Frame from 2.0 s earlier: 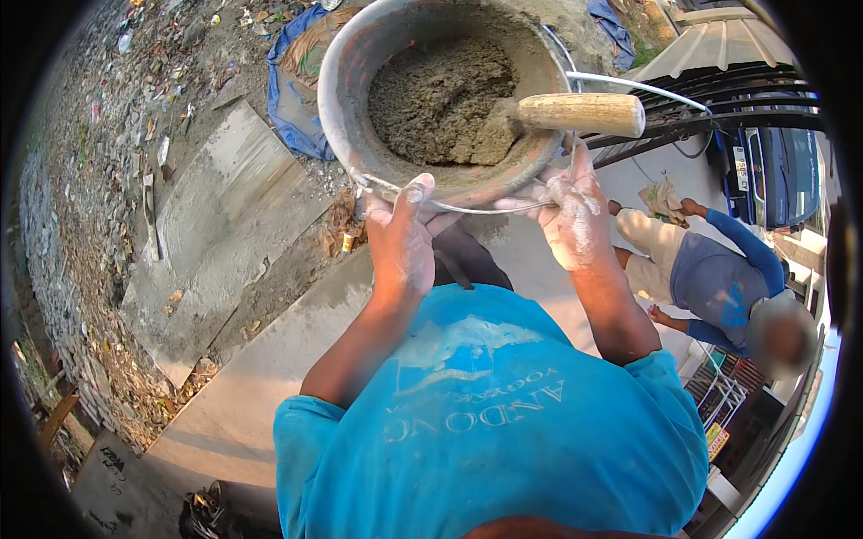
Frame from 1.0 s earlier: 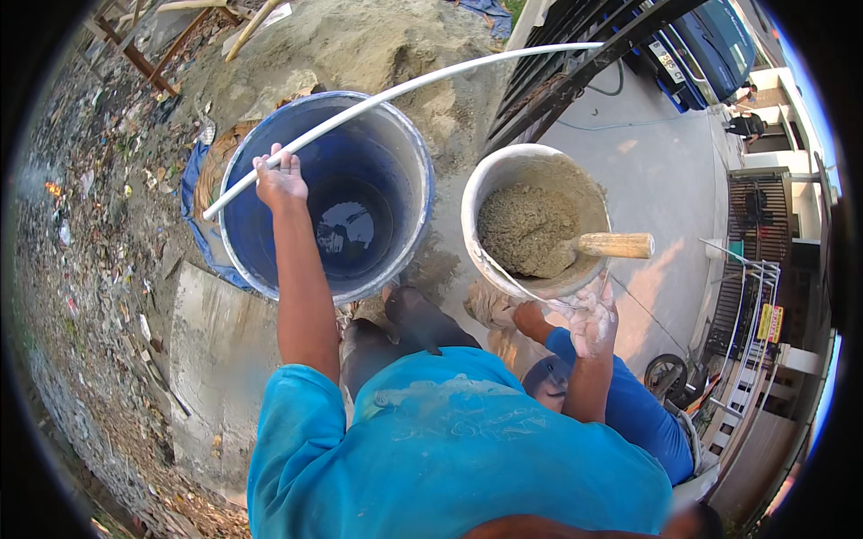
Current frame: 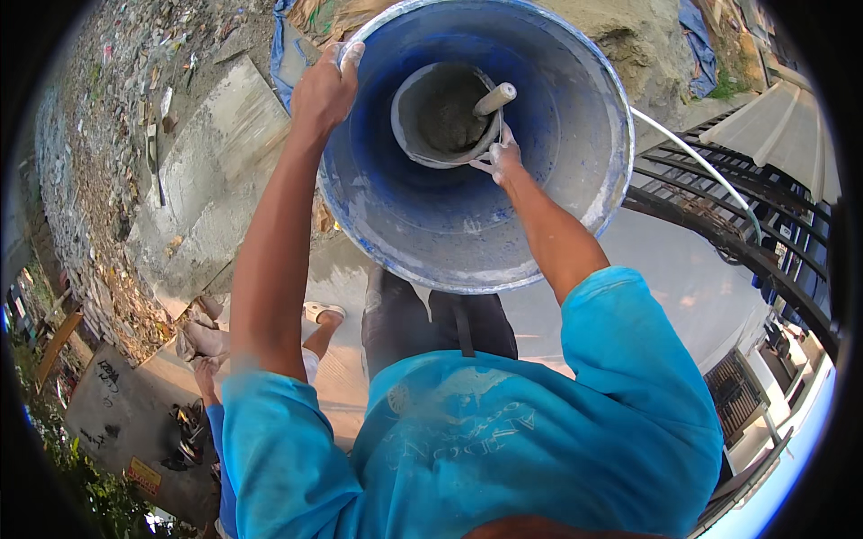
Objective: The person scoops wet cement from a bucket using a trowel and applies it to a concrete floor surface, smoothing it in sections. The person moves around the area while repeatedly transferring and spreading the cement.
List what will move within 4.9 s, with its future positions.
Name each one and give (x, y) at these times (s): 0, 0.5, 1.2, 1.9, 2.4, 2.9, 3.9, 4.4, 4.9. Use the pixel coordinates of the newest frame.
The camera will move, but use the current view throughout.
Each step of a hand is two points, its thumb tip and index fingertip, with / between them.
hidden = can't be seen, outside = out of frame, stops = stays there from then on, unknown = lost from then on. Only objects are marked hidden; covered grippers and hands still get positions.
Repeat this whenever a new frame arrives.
orange cement bucket with wire handle: (446, 116) (458, 135) (428, 122) (482, 223) (373, 285) (364, 324) (359, 338) (350, 345) (344, 352)
wooden-handled trowel: (483, 109) (483, 109) (483, 109) (483, 109) (483, 109) (487, 113) (464, 69) (489, 65) (571, 211)
left hand: (356, 49)/(335, 49) (340, 52)/(331, 59) (352, 60)/(342, 56) (421, 320)/(419, 269) (351, 349)/(331, 295) (333, 364)/(318, 320) (342, 375)/(316, 311) (324, 374)/(311, 314) (333, 382)/(322, 325)
right hand: (491, 150)/(496, 120) (476, 156)/(491, 144) (461, 150)/(464, 130) (568, 334)/(594, 261) (482, 362)/(514, 303) (510, 245)/(438, 193) (339, 279)/(339, 260) (359, 353)/(337, 332) (433, 371)/(452, 368)

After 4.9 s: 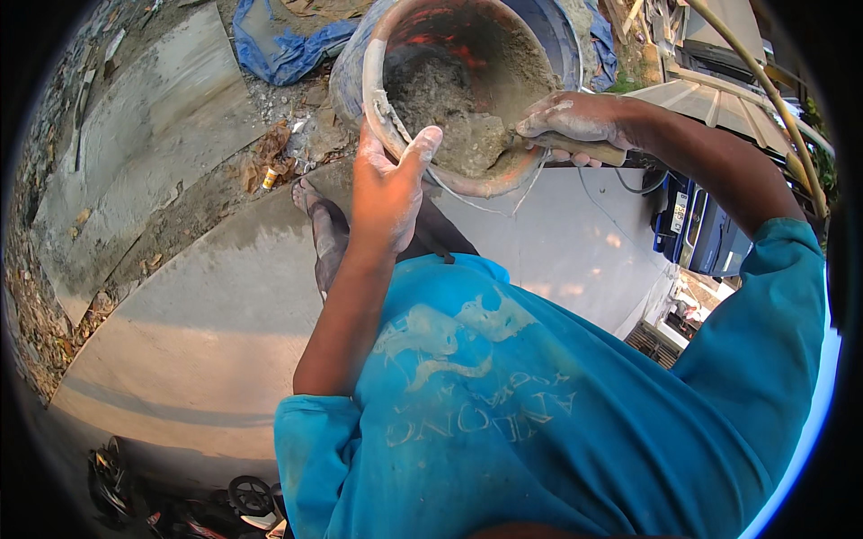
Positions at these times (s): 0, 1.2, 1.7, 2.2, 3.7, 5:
orange cement bucket with wire handle: (461, 92) (469, 89) (472, 91) (483, 93) (486, 111) (492, 95)
wooden-handled trowel: (518, 137) (465, 19) (517, 142) (503, 36) (485, 185) (481, 97)
left hand: (438, 132)/(405, 96) (440, 114)/(412, 86) (452, 135)/(404, 102) (461, 127)/(424, 94) (472, 162)/(413, 123) (461, 127)/(418, 81)
right hand: (528, 130)/(529, 147) (537, 37)/(531, 23) (534, 124)/(547, 156) (575, 72)/(573, 65) (521, 164)/(528, 194) (595, 111)/(579, 96)

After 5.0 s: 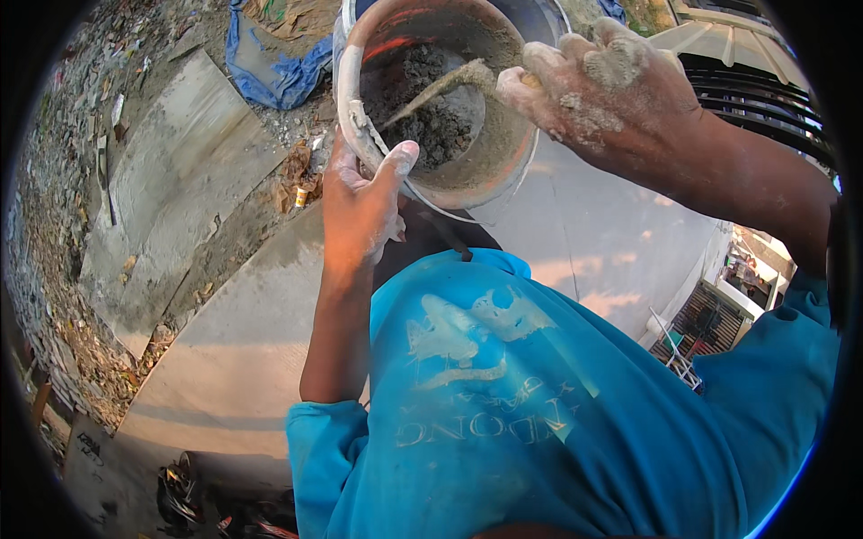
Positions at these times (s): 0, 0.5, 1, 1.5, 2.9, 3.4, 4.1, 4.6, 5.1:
orange cement bucket with wire handle: (438, 100) (453, 100) (436, 88) (454, 85) (517, 301) (554, 380) (613, 357) (643, 342) (666, 340)
wooden-handled trowel: (485, 75) (494, 147) (508, 97) (470, 8) (543, 340) (572, 396) (596, 371) (644, 356) (665, 352)
left hand: (407, 147)/(364, 107) (421, 118)/(377, 94) (385, 109)/(358, 77) (411, 84)/(371, 47) (492, 308)/(504, 253) (554, 372)/(561, 354) (616, 351)/(623, 335) (650, 333)/(653, 322) (671, 333)/(673, 327)
right hand: (556, 87)/(532, 74) (501, 143)/(512, 174) (554, 122)/(524, 92) (544, 59)/(532, 35) (543, 352)/(524, 356) (563, 411)/(566, 400) (589, 385)/(592, 378) (637, 369)/(638, 366) (665, 352)/(662, 356)

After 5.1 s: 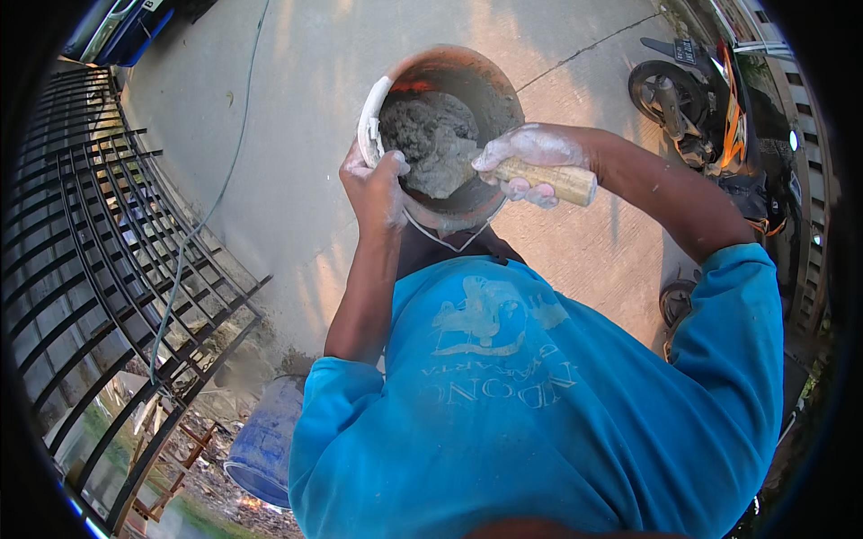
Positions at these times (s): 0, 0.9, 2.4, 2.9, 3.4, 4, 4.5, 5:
orange cement bucket with wire handle: (442, 137) outside hidden hidden hidden hidden hidden hidden
wooden-handled trowel: (480, 160) outside hidden hidden hidden hidden hidden hidden
left hand: (397, 155)/(386, 123) outside unknown
right hand: (478, 166)/(497, 178) outside unknown

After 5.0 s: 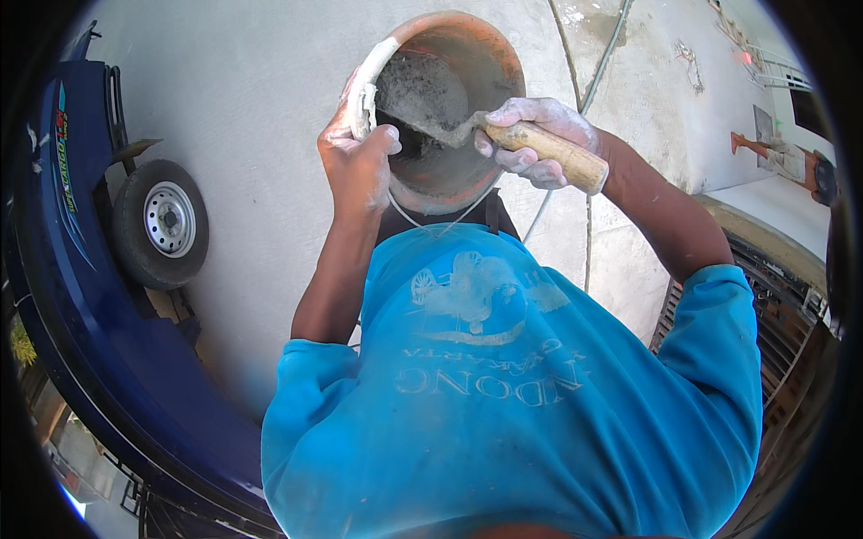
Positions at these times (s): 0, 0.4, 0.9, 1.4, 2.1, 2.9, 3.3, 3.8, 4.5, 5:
orange cement bucket with wire handle: (437, 113) outside hidden hidden hidden hidden hidden hidden hidden hidden
wooden-handled trowel: (477, 124) outside hidden hidden hidden hidden hidden hidden hidden hidden
left hand: (388, 132)/(376, 83) outside unknown
right hand: (493, 118)/(493, 146) outside unknown

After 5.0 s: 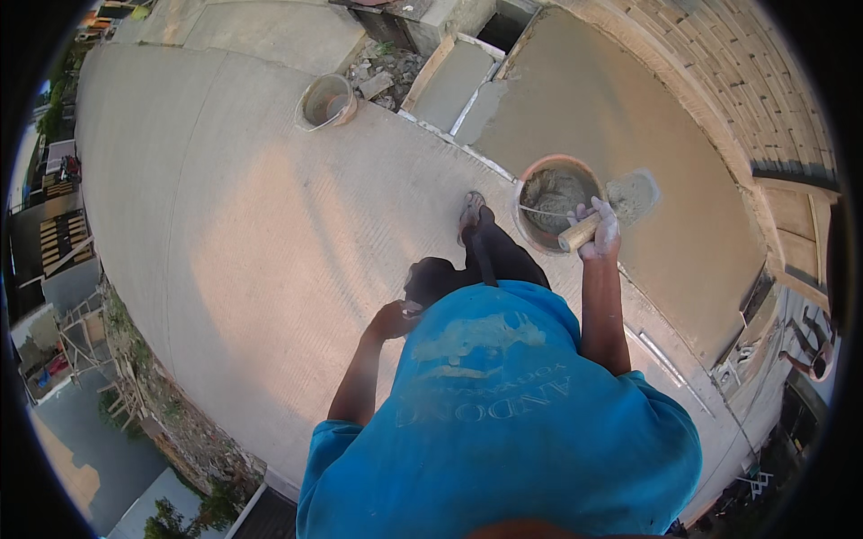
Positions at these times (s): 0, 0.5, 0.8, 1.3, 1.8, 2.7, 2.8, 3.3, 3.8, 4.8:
orange cement bucket with wire handle: (558, 205) (553, 189) (546, 192) (545, 219) (556, 185) (556, 92) (564, 85) (567, 63) (565, 69) (638, 105)
wooden-handled trowel: (605, 214) (601, 234) (598, 253) (570, 267) (587, 235) (597, 112) (604, 103) (604, 82) (587, 94) (650, 127)
left hand: (419, 316)/(417, 308) (359, 181)/(359, 186) (353, 130)/(350, 138) (398, 106)/(390, 112) (446, 37)/(437, 26) (447, 23)/(427, 12) (453, 23)/(433, 15) (448, 25)/(426, 12) (437, 29)/(415, 15) (645, 54)/(658, 53)
right hand: (594, 201)/(595, 204) (602, 216)/(599, 222) (599, 237)/(596, 243) (574, 254)/(565, 254) (584, 227)/(581, 230) (591, 106)/(594, 116) (598, 97)/(602, 107) (595, 77)/(597, 83) (581, 86)/(578, 90) (642, 115)/(641, 119)

